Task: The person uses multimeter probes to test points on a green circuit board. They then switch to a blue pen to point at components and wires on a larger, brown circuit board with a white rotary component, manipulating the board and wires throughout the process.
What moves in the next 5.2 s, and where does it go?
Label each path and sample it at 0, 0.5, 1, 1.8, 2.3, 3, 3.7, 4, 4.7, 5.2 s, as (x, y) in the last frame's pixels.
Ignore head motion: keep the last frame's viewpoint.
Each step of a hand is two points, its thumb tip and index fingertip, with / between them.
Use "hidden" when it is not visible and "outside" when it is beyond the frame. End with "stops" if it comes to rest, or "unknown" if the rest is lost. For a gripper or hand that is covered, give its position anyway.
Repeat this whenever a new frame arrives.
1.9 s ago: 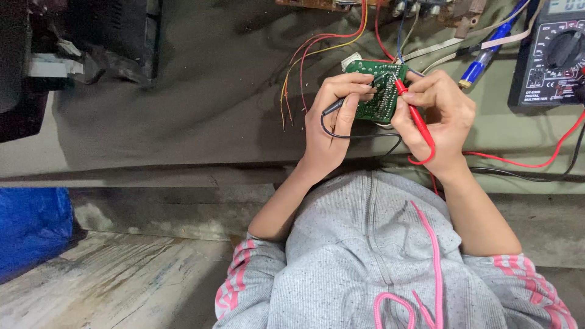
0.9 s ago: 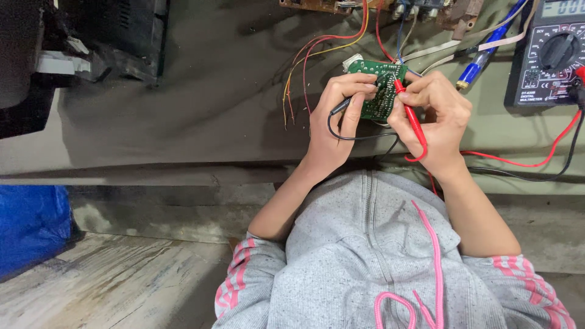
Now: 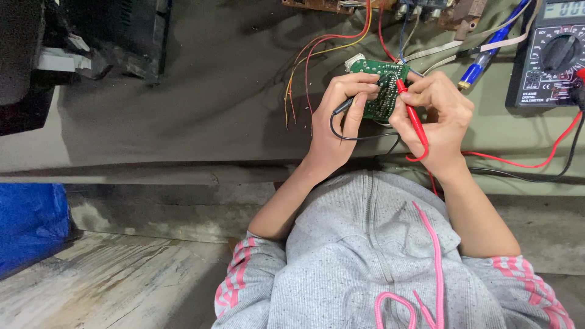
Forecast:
red multimeter probe: (412, 111) (412, 112) (420, 110) (446, 104) (442, 103) (439, 104) stops
right hand: (399, 96)/(406, 99) (398, 97)/(405, 99) (409, 94)/(420, 98) (423, 89)/(444, 94) (419, 90)/(442, 97) (416, 89)/(439, 100) (414, 90)/(436, 100) stops

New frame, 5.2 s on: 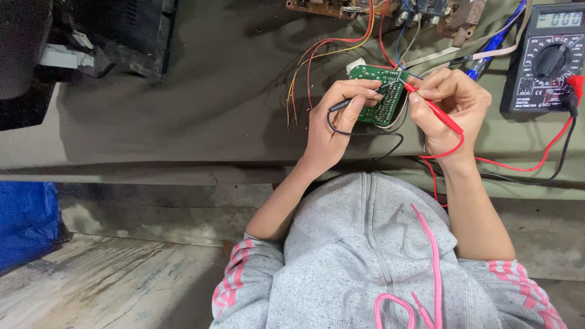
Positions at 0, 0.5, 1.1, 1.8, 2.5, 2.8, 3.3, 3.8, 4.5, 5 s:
red multimeter probe: (433, 108) (434, 108) (433, 108) (434, 108) (443, 106) (454, 107) (448, 117) (421, 124) (414, 120) (411, 122)
black multimeter probe: (350, 101) (350, 102) (350, 103) (350, 103) (342, 107) (321, 119) (311, 126) (314, 109) (315, 106) (316, 104)
left hand: (360, 97)/(374, 97) (361, 98)/(375, 98) (361, 98)/(375, 98) (362, 98)/(376, 99) (351, 101)/(366, 101) (313, 112)/(331, 117) (299, 119)/(326, 126) (318, 104)/(333, 102) (323, 100)/(339, 98) (324, 100)/(338, 99)
right hand: (412, 94)/(431, 105) (411, 94)/(433, 108) (412, 94)/(433, 107) (412, 94)/(431, 105) (421, 89)/(440, 97) (437, 87)/(453, 93) (429, 94)/(450, 101) (407, 90)/(422, 125) (403, 87)/(420, 124) (403, 88)/(419, 123)

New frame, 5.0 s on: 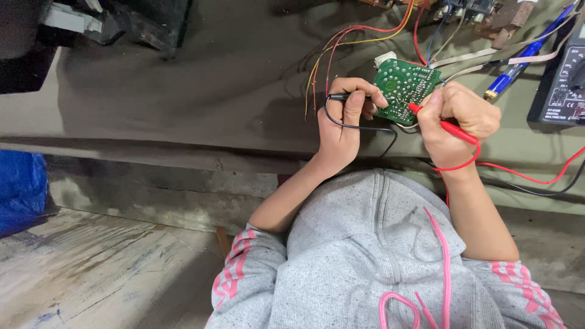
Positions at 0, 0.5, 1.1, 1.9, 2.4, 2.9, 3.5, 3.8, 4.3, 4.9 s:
red multimeter probe: (442, 123) (442, 124) (440, 126) (441, 126) (441, 126) (445, 130) (433, 121) (430, 120) (429, 121) (427, 123)
black multimeter probe: (347, 96) (350, 95) (351, 93) (352, 94) (352, 95) (335, 99) stops
left hand: (357, 92)/(371, 92) (360, 90)/(373, 92) (361, 87)/(373, 90) (363, 88)/(374, 92) (363, 88)/(375, 92) (338, 95)/(351, 97) (341, 92)/(354, 95) stops
right hand: (438, 87)/(452, 125) (437, 88)/(450, 126) (435, 91)/(448, 127) (437, 89)/(451, 127) (437, 90)/(450, 127) (437, 93)/(446, 132) (407, 93)/(422, 117) (404, 94)/(420, 116) (409, 91)/(427, 121) (409, 93)/(428, 123)

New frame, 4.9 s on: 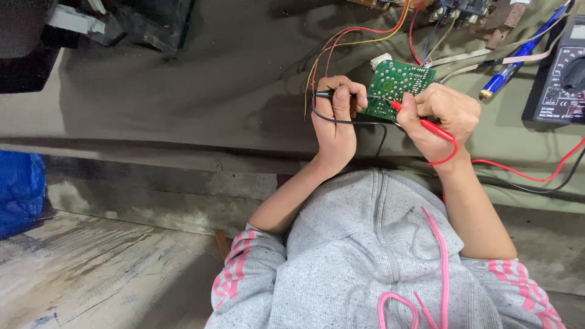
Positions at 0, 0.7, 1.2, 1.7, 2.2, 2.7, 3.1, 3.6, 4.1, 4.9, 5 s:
red multimeter probe: (423, 122) (422, 122) (422, 122) (422, 122) (422, 123) (429, 124) (436, 134) (569, 155) outside outside hidden
black multimeter probe: (335, 94) (336, 95) (335, 95) (336, 95) (337, 95) (375, 108) (416, 101) hidden hidden hidden hidden
black digital multimeter: (559, 73) (559, 73) (559, 73) (559, 73) (559, 73) (559, 73) (559, 73) (559, 73) (577, 65) outside outside
left hand: (341, 88)/(354, 93) (341, 89)/(354, 92) (341, 88)/(354, 93) (341, 86)/(358, 94) (342, 87)/(358, 93) (381, 115)/(393, 99) (399, 122)/(396, 85) (412, 152)/(428, 113) (409, 142)/(439, 136) (397, 130)/(423, 126) (402, 129)/(427, 126)
right hand: (405, 92)/(424, 121) (405, 93)/(423, 120) (406, 93)/(424, 120) (404, 90)/(417, 122) (404, 91)/(415, 121) (403, 115)/(416, 101) (405, 120)/(414, 99) (563, 132)/(560, 112) (583, 73)/outside outside outside

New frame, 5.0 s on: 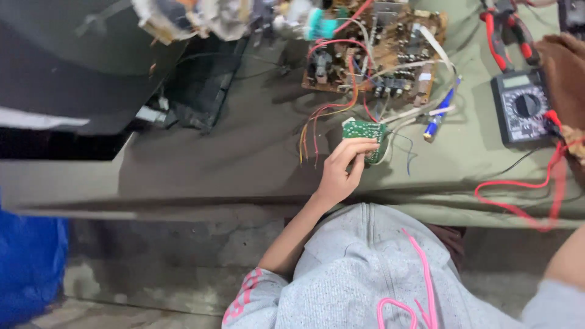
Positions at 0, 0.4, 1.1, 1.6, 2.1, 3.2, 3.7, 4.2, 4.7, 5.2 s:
small green and brown circuit board: (365, 138) (363, 140) (367, 142) (358, 146) (337, 163) (352, 171) (355, 174) (360, 182) (358, 184) (354, 179)
blue pen-shaped tool: (441, 111) (441, 111) (441, 111) (467, 133) (435, 102) (468, 166) (454, 145) (457, 202) (427, 215) (452, 193)
left hand: (361, 154)/(376, 149) (358, 151)/(372, 149) (367, 166)/(362, 119) (350, 167)/(353, 131) (305, 159)/(341, 148) (308, 160)/(365, 153) (314, 162)/(375, 154) (323, 181)/(360, 165) (319, 181)/(360, 164) (315, 169)/(371, 162)
right hand: (543, 67)/(540, 52) (539, 39)/(540, 53) (446, 127)/(429, 116) (470, 134)/(468, 129) (409, 107)/(431, 70) (452, 139)/(435, 135) (469, 130)/(436, 138) (417, 189)/(427, 182) (389, 189)/(400, 188) (415, 178)/(425, 175)

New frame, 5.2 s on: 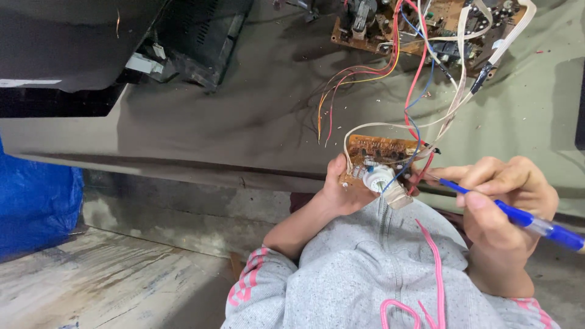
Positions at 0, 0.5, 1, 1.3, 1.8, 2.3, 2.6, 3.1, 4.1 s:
small green and brown circuit board: (381, 164) (380, 161) (378, 161) (378, 161) (380, 162) (377, 161) (377, 161) (375, 159) (372, 155)
blue pen-shaped tool: (512, 214) (495, 204) (495, 199) (493, 195) (493, 173) (478, 214) (471, 216) (449, 221) (487, 207)
left hand: (341, 157)/(411, 155) (344, 149)/(411, 150) (345, 148)/(414, 150) (345, 146)/(408, 150) (350, 146)/(411, 152) (342, 146)/(406, 147) (342, 148)/(402, 150) (341, 144)/(398, 146) (341, 139)/(399, 148)
right hand: (474, 195)/(488, 193) (445, 186)/(460, 192) (447, 184)/(461, 186) (446, 181)/(457, 184) (449, 169)/(464, 175) (436, 189)/(449, 195) (429, 192)/(451, 202) (426, 183)/(430, 204) (449, 188)/(456, 191)

